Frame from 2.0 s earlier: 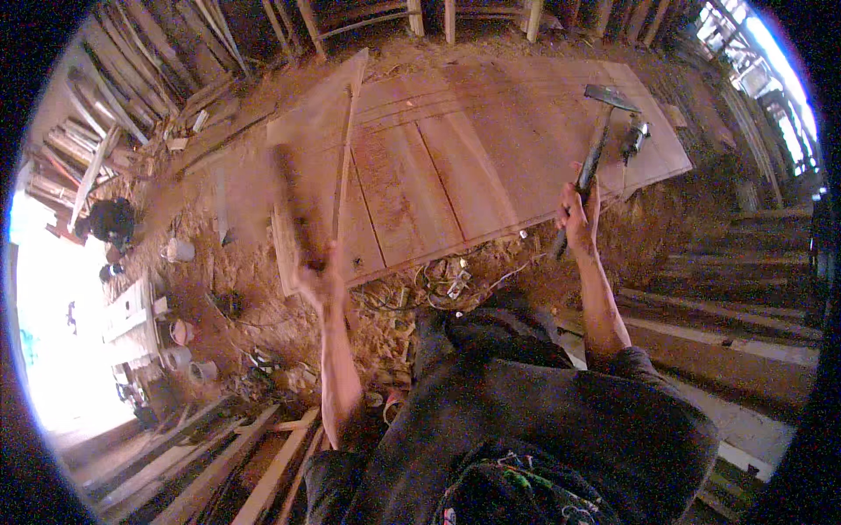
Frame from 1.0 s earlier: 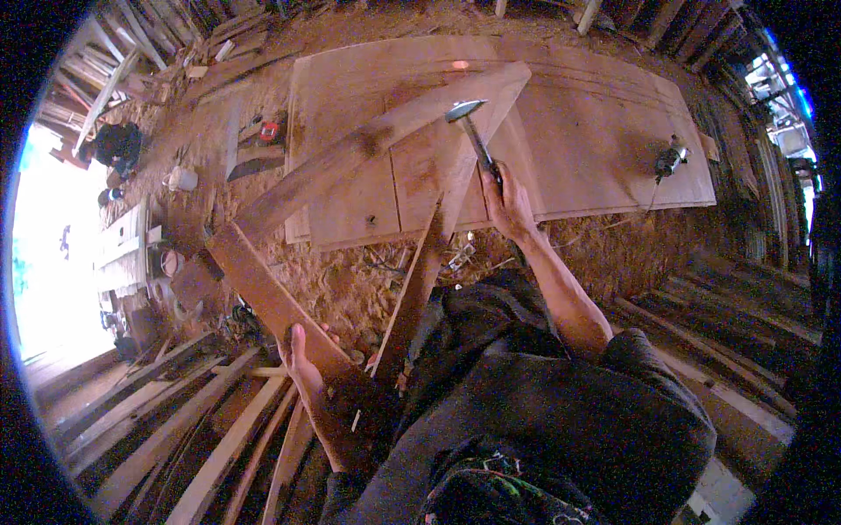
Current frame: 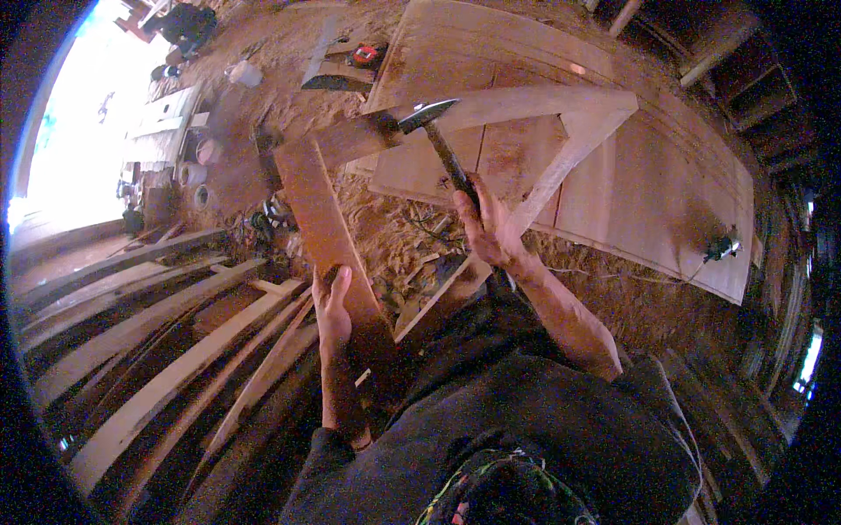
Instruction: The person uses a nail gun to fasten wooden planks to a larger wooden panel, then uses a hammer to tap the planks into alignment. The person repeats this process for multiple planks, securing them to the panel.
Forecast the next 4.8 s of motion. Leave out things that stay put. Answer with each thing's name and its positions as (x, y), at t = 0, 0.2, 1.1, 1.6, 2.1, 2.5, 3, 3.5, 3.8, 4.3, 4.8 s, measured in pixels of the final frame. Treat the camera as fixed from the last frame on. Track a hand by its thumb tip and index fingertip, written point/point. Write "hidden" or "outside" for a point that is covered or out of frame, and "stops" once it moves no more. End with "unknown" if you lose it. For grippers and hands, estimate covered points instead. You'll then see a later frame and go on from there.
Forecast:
triangular wooden frame jig: (381, 131) (358, 137) (428, 115) (432, 115) (425, 112) (413, 117) (413, 114) (454, 100) (459, 74) outside (595, 173)
long-handled hammer: (452, 165) (434, 175) (598, 160) (591, 139) (578, 146) (542, 235) (522, 260) (570, 246) (635, 243) (670, 236) (684, 253)
left hand: (340, 272)/(329, 254) (345, 270)/(330, 251) (297, 272)/(285, 258) (290, 261)/(293, 259) (286, 257)/(292, 258) (287, 247)/(301, 258) (289, 245)/(301, 253) (276, 257)/(286, 256) (249, 306)/(263, 281) (538, 292)/(470, 225) (542, 246)/(555, 211)
right hand: (455, 194)/(459, 178) (443, 205)/(446, 181) (585, 160)/(583, 166) (577, 144)/(589, 135) (566, 151)/(577, 146) (543, 255)/(551, 233) (522, 279)/(528, 255) (558, 266)/(575, 249) (619, 243)/(633, 240) (664, 236)/(674, 234) (661, 258)/(635, 251)

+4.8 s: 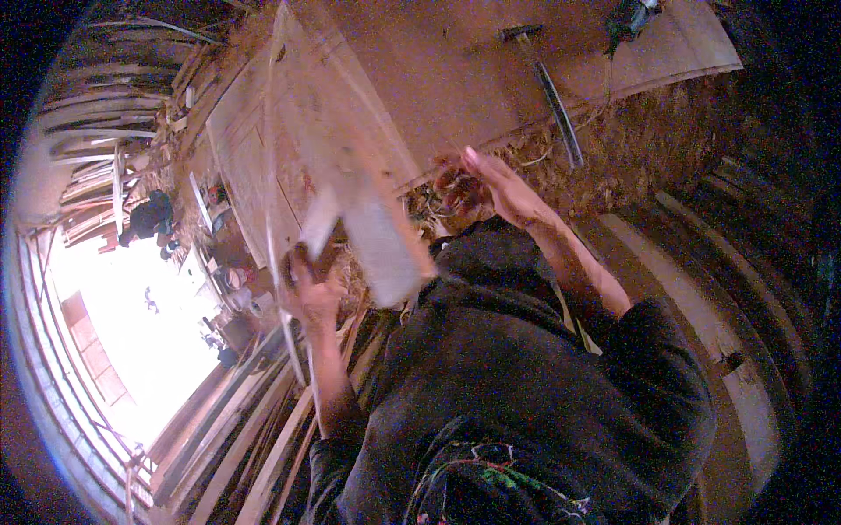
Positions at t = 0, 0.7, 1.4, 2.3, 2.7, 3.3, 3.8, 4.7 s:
triangular wooden frame jig: (335, 151) (391, 124) (367, 152) (397, 133) (404, 136) (404, 139) (404, 137) (399, 126)
left hand: (332, 259)/(300, 241) (341, 193)/(303, 179) (297, 195)/(274, 182) (305, 160)/(285, 145) stops
right hand: (462, 156)/(440, 170) (456, 212)/(457, 202) (424, 238)/(430, 229) (441, 188)/(448, 183) (443, 179)/(447, 186) stops

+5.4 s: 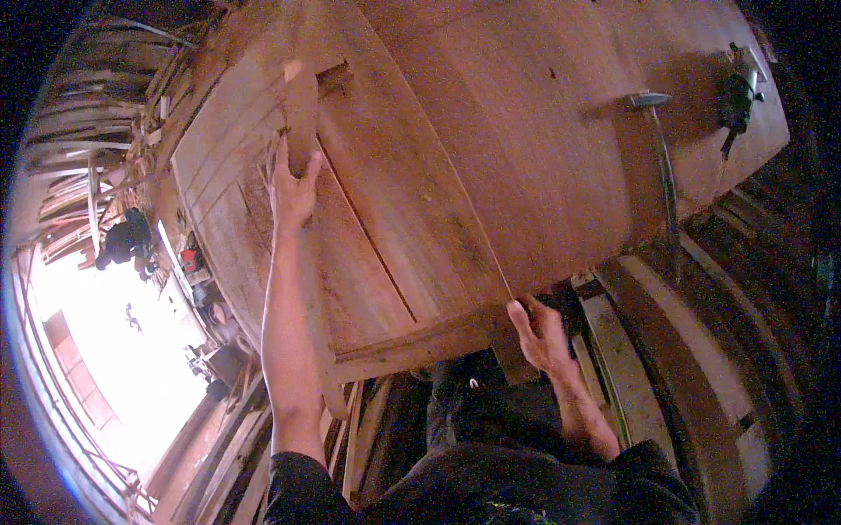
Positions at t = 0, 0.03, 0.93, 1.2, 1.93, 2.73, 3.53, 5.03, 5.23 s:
triangular wooden frame jig: (414, 184) (416, 183) (422, 157) (421, 147) (424, 137) (430, 132) (450, 164) (455, 215) (459, 211)
long-handled hammer: (666, 177) (666, 177) (390, 190) (387, 167) (401, 98) (398, 15) (373, 116) (551, 259) (588, 298)
left hand: (319, 153)/(279, 135) (320, 153)/(280, 135) (327, 156)/(291, 129) (324, 162)/(292, 131) (337, 154)/(297, 130) (338, 148)/(300, 124) (338, 140)/(300, 120) (341, 226)/(311, 203) (491, 323)/(458, 267)
right hand: (509, 307)/(511, 313) (527, 302)/(530, 304) (421, 247)/(426, 199) (411, 220)/(420, 181) (420, 154)/(438, 123) (415, 40)/(423, 12) (400, 139)/(402, 102) (549, 304)/(568, 274) (584, 328)/(602, 298)

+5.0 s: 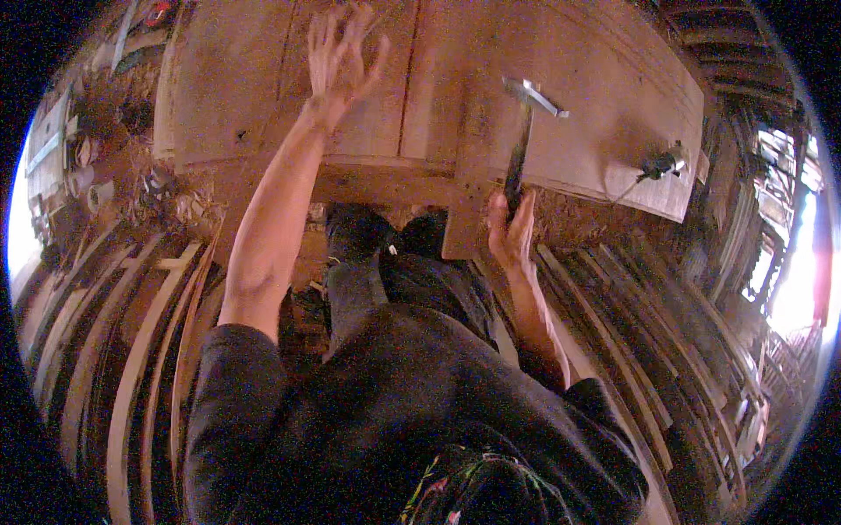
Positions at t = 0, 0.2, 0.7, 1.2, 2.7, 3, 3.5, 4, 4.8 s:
triangular wooden frame jig: (478, 92) (478, 93) (483, 101) (535, 135) stops
long-handled hammer: (518, 160) (516, 212) (505, 206) (384, 75) (360, 80) stops
teal corded trim router: (664, 161) (664, 161) (664, 161) (664, 161) (650, 187) (645, 227) (602, 286) (574, 294) (564, 308)
left hand: (380, 45)/(368, 14) (436, 197)/(445, 131) (430, 197)/(443, 138) (382, 110)/(358, 88) (509, 143)/(509, 125) (590, 221)/(609, 205) (556, 289)/(582, 274) (532, 298)/(543, 271) (518, 312)/(531, 282)
right hand: (495, 197)/(511, 185) (501, 238)/(515, 224) (497, 230)/(510, 217) (545, 175)/(549, 163) (664, 202)/(667, 174) (646, 235)/(663, 204) (618, 262)/(618, 246) (595, 266)/(603, 251) (574, 284)/(597, 266)

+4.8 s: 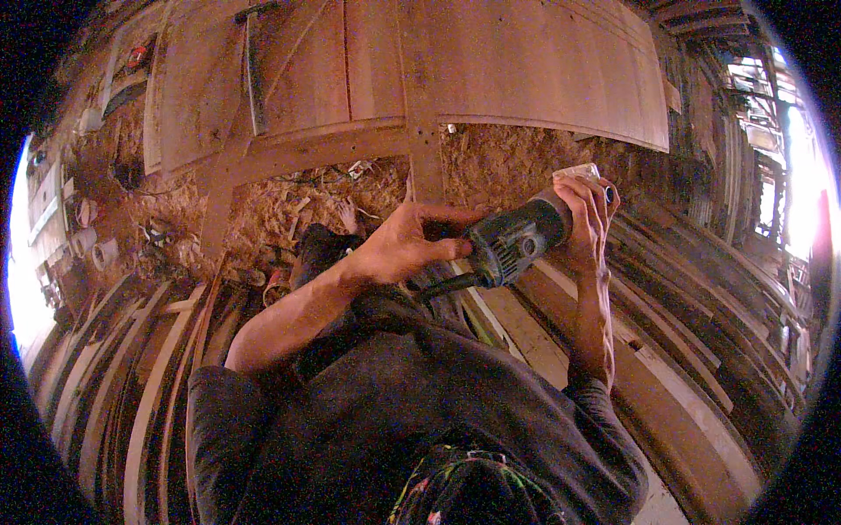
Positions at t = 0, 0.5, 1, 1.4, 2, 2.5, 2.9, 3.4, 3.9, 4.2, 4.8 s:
teal corded trim router: (523, 236) (531, 236) (601, 198) (525, 144) (503, 148) (503, 151) (501, 153) (507, 134) (510, 97) (508, 91) (520, 87)
left hand: (466, 254)/(479, 220) (466, 263)/(483, 218) (374, 233)/(368, 229) (339, 98)/(370, 116) (394, 65)/(397, 31) (391, 72)/(393, 34) (392, 75)/(394, 39) (396, 86)/(399, 49) (406, 104)/(410, 66) (406, 128)/(413, 91) (425, 178)/(428, 140)
right hand: (542, 217)/(558, 185) (548, 214)/(561, 182) (525, 170)/(574, 136) (475, 153)/(506, 131) (451, 169)/(478, 147) (449, 168)/(475, 145) (446, 166)/(472, 144) (449, 149)/(477, 129) (454, 110)/(481, 94) (463, 99)/(478, 88) (473, 82)/(498, 78)

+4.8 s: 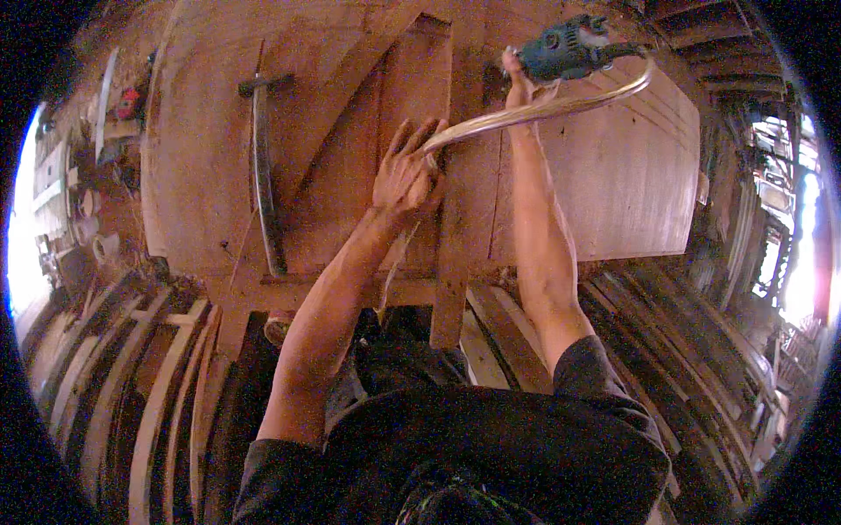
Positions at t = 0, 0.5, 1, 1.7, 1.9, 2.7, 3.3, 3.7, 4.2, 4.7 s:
teal corded trim router: (562, 51) (582, 56) (547, 52) (547, 0) (550, 0) (575, 29) (559, 291) (526, 278) (543, 268) (549, 247)
left hand: (435, 170)/(442, 121) (469, 180)/(469, 138) (471, 163)/(473, 121) (442, 146)/(438, 99) (440, 146)/(438, 100) (440, 154)/(446, 108) (428, 141)/(435, 99) (422, 137)/(436, 100) (431, 144)/(445, 106) (439, 157)/(446, 115)
right hand: (500, 55)/(530, 52) (522, 60)/(544, 53) (520, 42)/(544, 34) (498, 13)/(533, 8) (495, 16)/(540, 3) (520, 36)/(541, 27) (498, 275)/(532, 249) (473, 263)/(503, 243) (479, 258)/(504, 237) (487, 237)/(516, 213)

